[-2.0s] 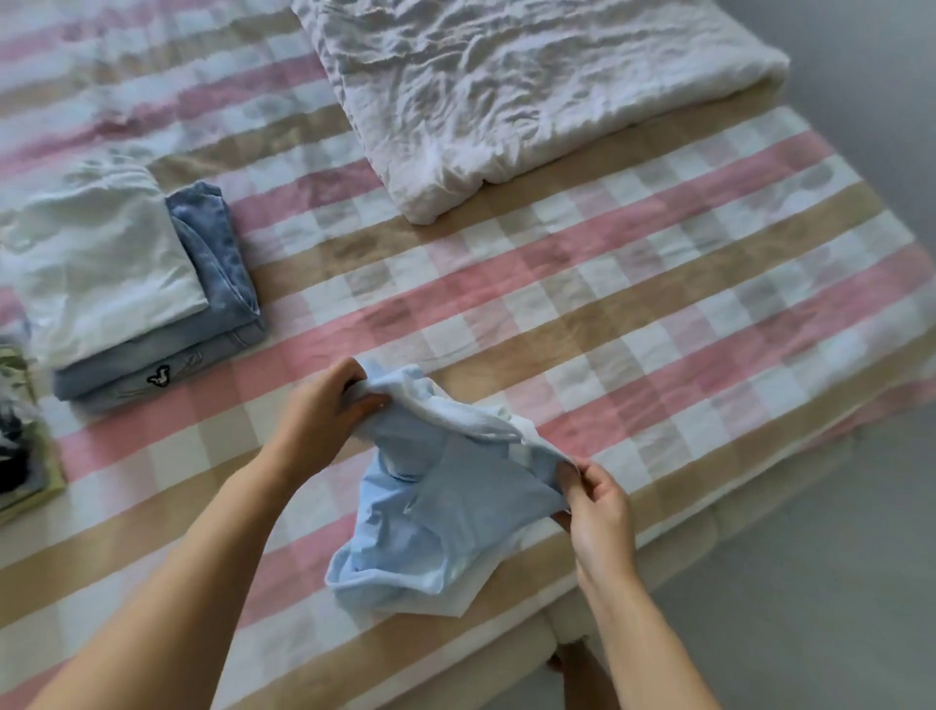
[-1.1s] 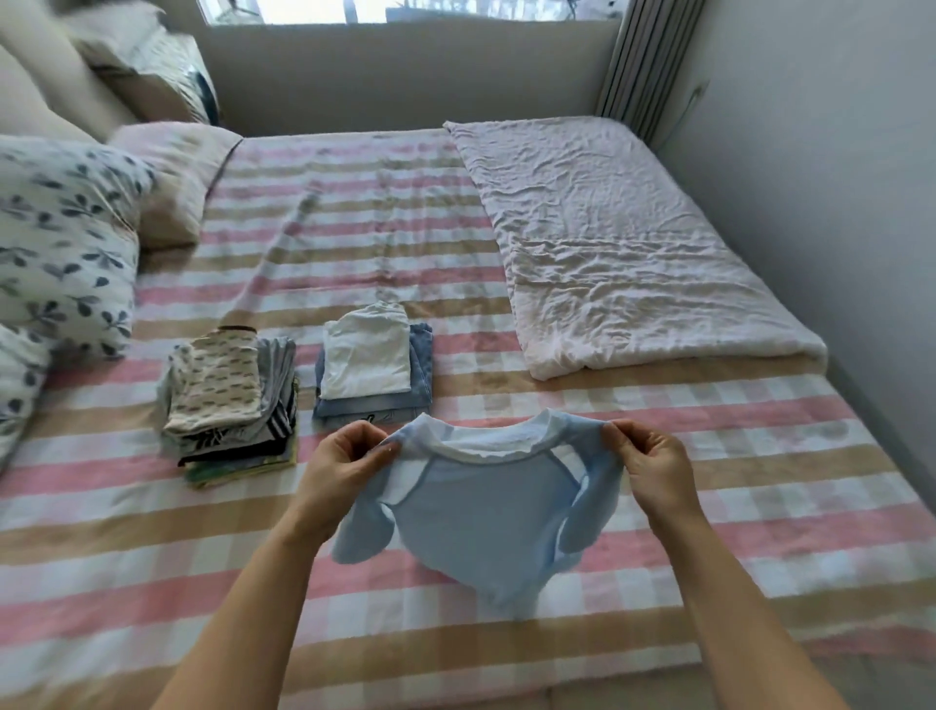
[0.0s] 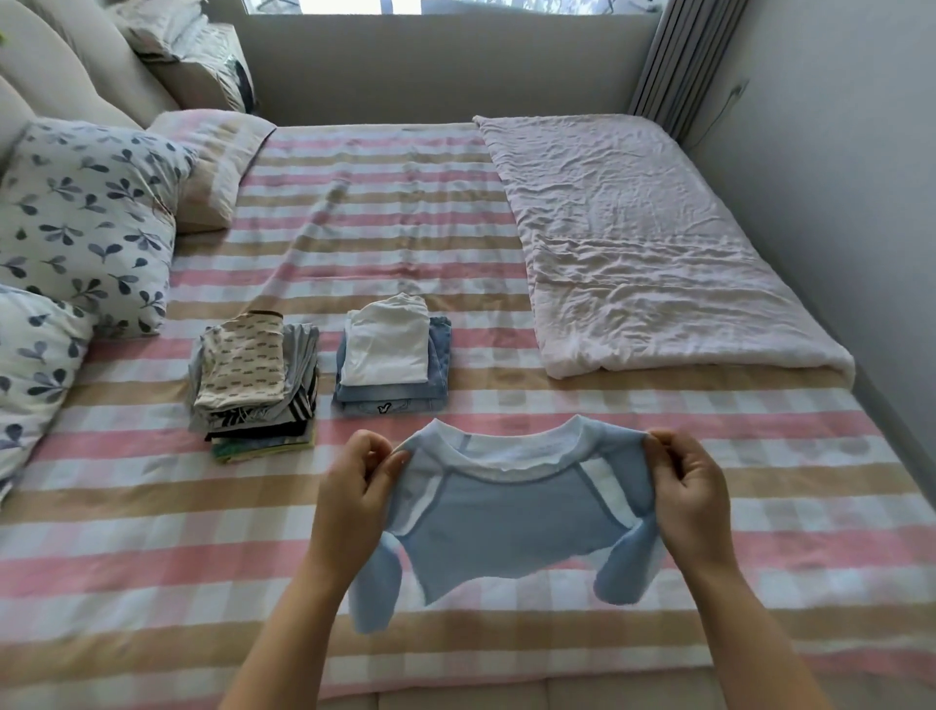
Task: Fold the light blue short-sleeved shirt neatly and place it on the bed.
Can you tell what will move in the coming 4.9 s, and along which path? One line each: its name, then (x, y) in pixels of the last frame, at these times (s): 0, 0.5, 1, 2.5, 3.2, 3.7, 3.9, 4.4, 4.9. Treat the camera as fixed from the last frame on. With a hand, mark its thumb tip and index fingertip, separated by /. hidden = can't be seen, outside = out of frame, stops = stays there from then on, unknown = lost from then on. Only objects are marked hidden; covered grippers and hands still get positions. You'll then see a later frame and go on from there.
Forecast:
light blue short-sleeved shirt: (506, 520) (508, 528) (504, 518) (510, 511) (504, 513) (494, 518) (488, 518) (488, 506) (494, 524)
left hand: (400, 452)/(390, 469) (440, 446)/(431, 455) (454, 421)/(441, 424) (592, 448)/(598, 436) (469, 457)/(472, 449) (415, 475)/(406, 469) (415, 469)/(407, 469) (389, 431)/(387, 431) (402, 507)/(394, 494)
right hand: (648, 439)/(631, 444) (581, 440)/(574, 448) (552, 422)/(553, 424) (614, 469)/(637, 459) (515, 460)/(508, 456) (433, 449)/(425, 439) (430, 448)/(433, 444) (435, 424)/(434, 425) (493, 491)/(486, 479)

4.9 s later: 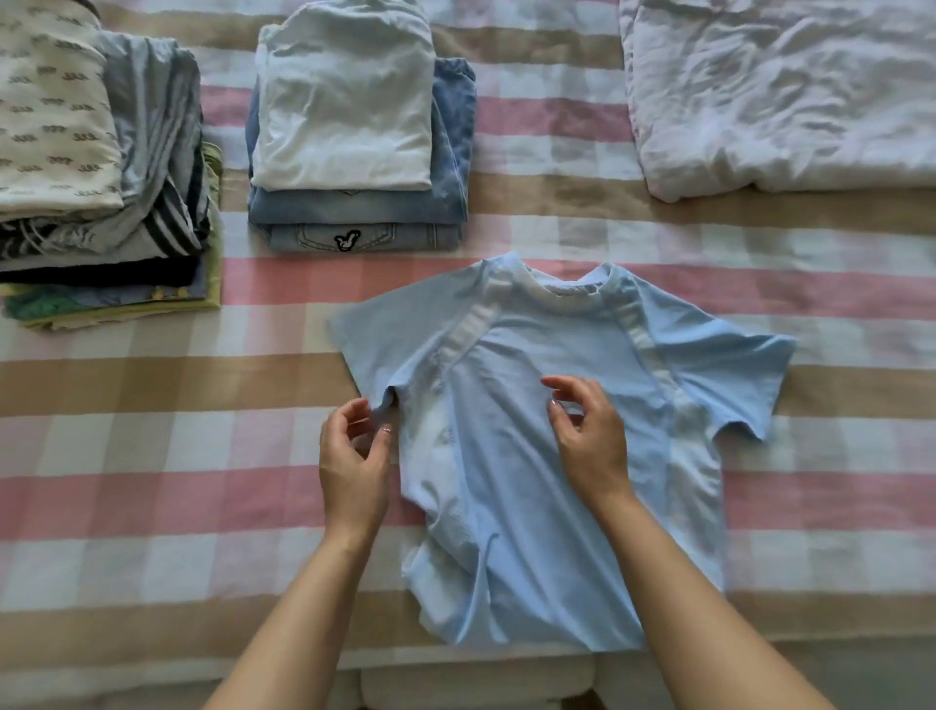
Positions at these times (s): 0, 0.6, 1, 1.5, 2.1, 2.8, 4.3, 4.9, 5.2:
light blue short-sleeved shirt: (553, 461) (562, 456) (577, 478) (562, 464) (587, 467) (612, 432) (559, 452) (543, 435) (545, 433)
left hand: (385, 423)/(370, 401) (438, 589)/(424, 552) (401, 617)/(384, 676) (370, 633)/(382, 676) (637, 404)/(650, 418) (781, 299)/(761, 333) (491, 351)/(496, 322) (381, 380)/(343, 359) (366, 377)/(356, 376)
right hand: (551, 401)/(539, 380) (687, 611)/(723, 600) (763, 624)/(759, 648) (740, 620)/(739, 617) (781, 433)/(783, 430) (786, 403)/(787, 400) (549, 402)/(544, 370) (370, 322)/(364, 300) (369, 315)/(368, 307)

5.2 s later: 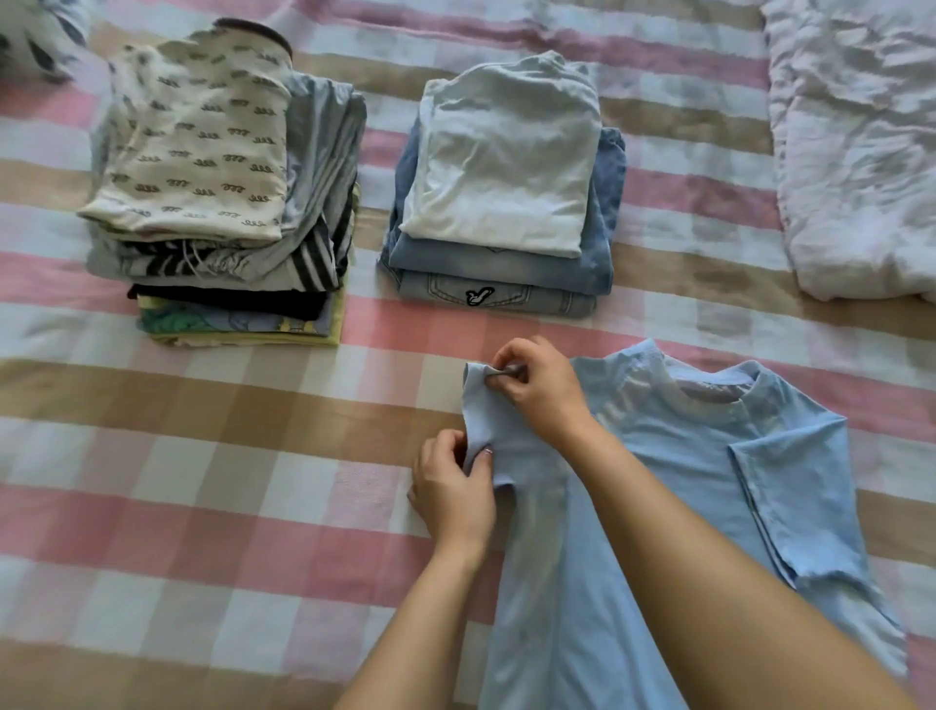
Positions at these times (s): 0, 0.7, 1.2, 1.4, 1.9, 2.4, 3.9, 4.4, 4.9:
light blue short-sleeved shirt: (695, 556) (705, 573) (701, 590) (701, 590) (682, 572) (720, 641) (703, 492) (704, 492) (689, 476)
left hand: (482, 446)/(472, 444) (631, 480)/(640, 448) (641, 522)/(628, 492) (599, 672)/(583, 628) outside outside (697, 438)/(720, 422) (737, 441)/(736, 410) (858, 440)/(816, 410)
right hand: (492, 379)/(493, 371) (702, 455)/(660, 433) (778, 552)/(762, 524) outside/(813, 690) outside outside (748, 445)/(739, 404) (829, 468)/(829, 438) (853, 582)/(871, 561)

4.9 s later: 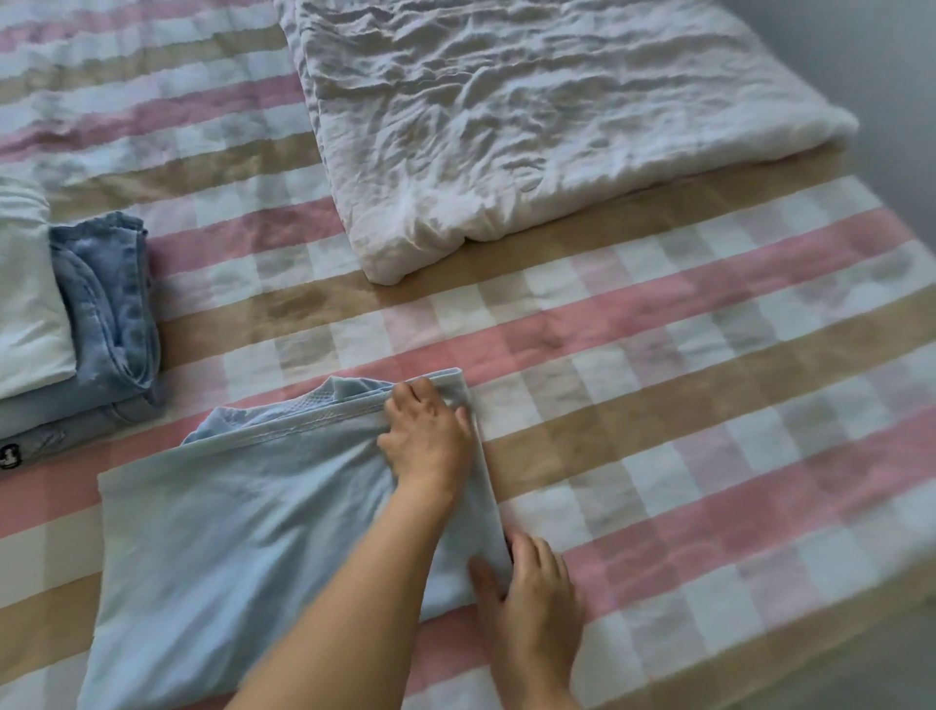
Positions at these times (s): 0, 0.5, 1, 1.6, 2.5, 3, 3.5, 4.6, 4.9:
light blue short-sleeved shirt: (300, 527) (292, 527) (245, 543) (206, 560) (221, 558) (64, 590) outside outside outside
left hand: (461, 399)/(422, 389) (406, 402)/(408, 395) (239, 423)/(259, 431) (75, 522)/(81, 511) (147, 562)/(129, 553) outside outside outside outside
right hand: (469, 547)/(498, 509) (445, 588)/(466, 582) (218, 663)/(204, 670) (135, 708)/(124, 686) (264, 527)/(295, 510) (137, 518)/(129, 486) outside (11, 325)/outside (33, 302)/(135, 254)

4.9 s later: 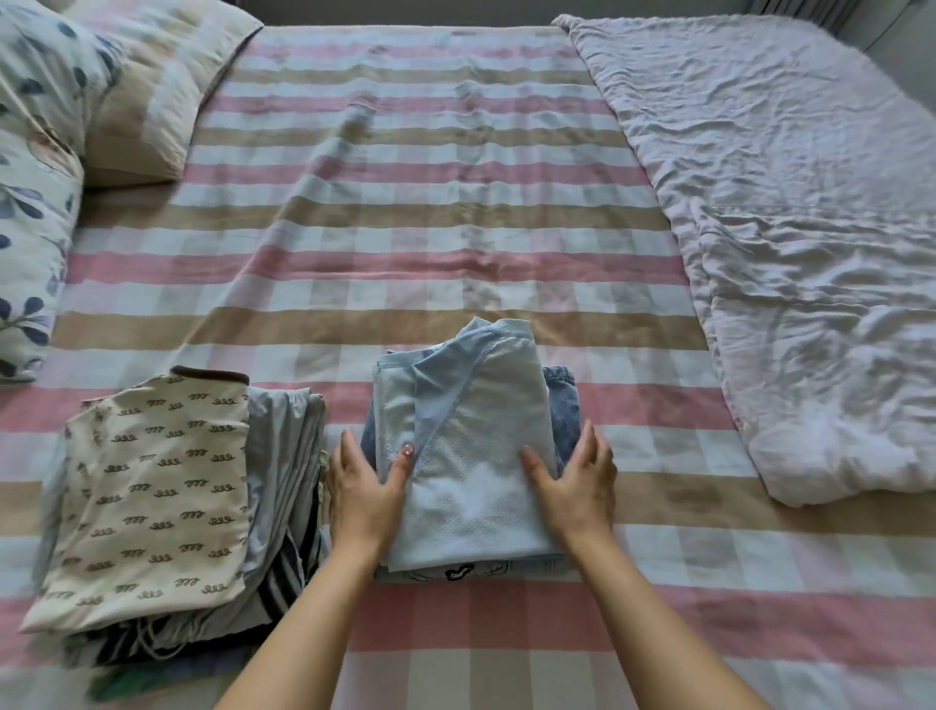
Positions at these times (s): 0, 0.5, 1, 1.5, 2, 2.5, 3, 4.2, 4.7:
light blue short-sleeved shirt: (468, 447) (468, 446) (492, 575) outside hidden hidden hidden hidden outside
stack of folded jeans and white garment: (468, 483) (471, 478) (498, 620) outside hidden hidden hidden hidden outside
left hand: (407, 442)/(351, 426) (420, 442)/(395, 451) (458, 588)/(412, 555) outside unknown
right hand: (522, 446)/(589, 417) (515, 444)/(545, 453) (544, 576)/(571, 573) outside unknown

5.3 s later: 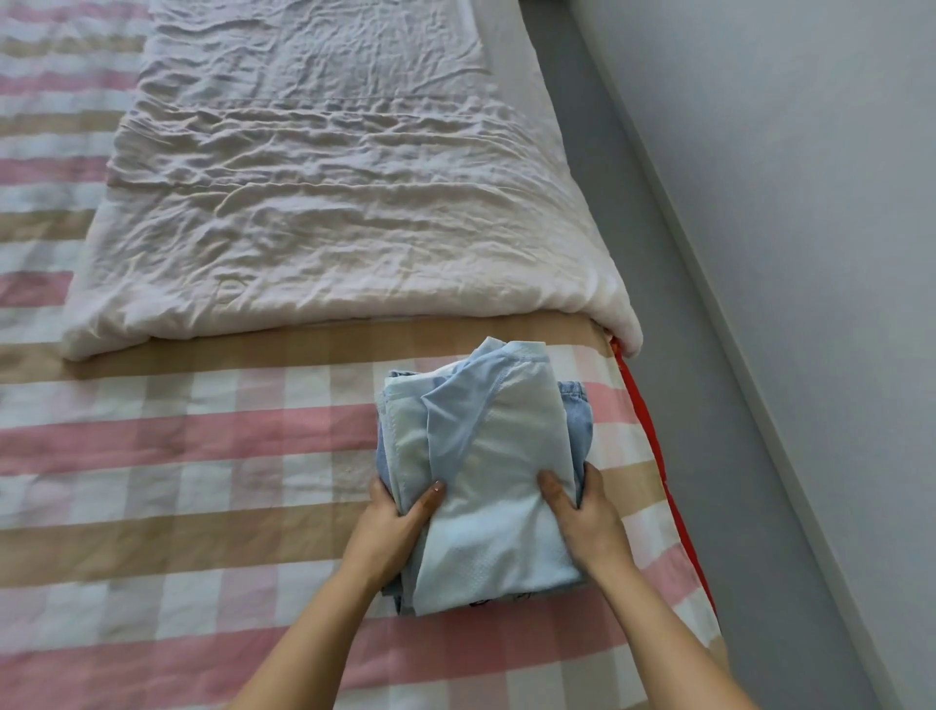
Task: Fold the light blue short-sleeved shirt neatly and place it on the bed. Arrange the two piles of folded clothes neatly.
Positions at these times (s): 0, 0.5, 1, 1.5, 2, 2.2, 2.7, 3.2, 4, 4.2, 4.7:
left hand: (445, 479)/(392, 468) (490, 435)/(483, 397) (458, 460)/(450, 405) outside unknown
right hand: (540, 471)/(572, 460) (499, 425)/(501, 378) (495, 441)/(495, 387) outside outside outside outside outside outside outside outside

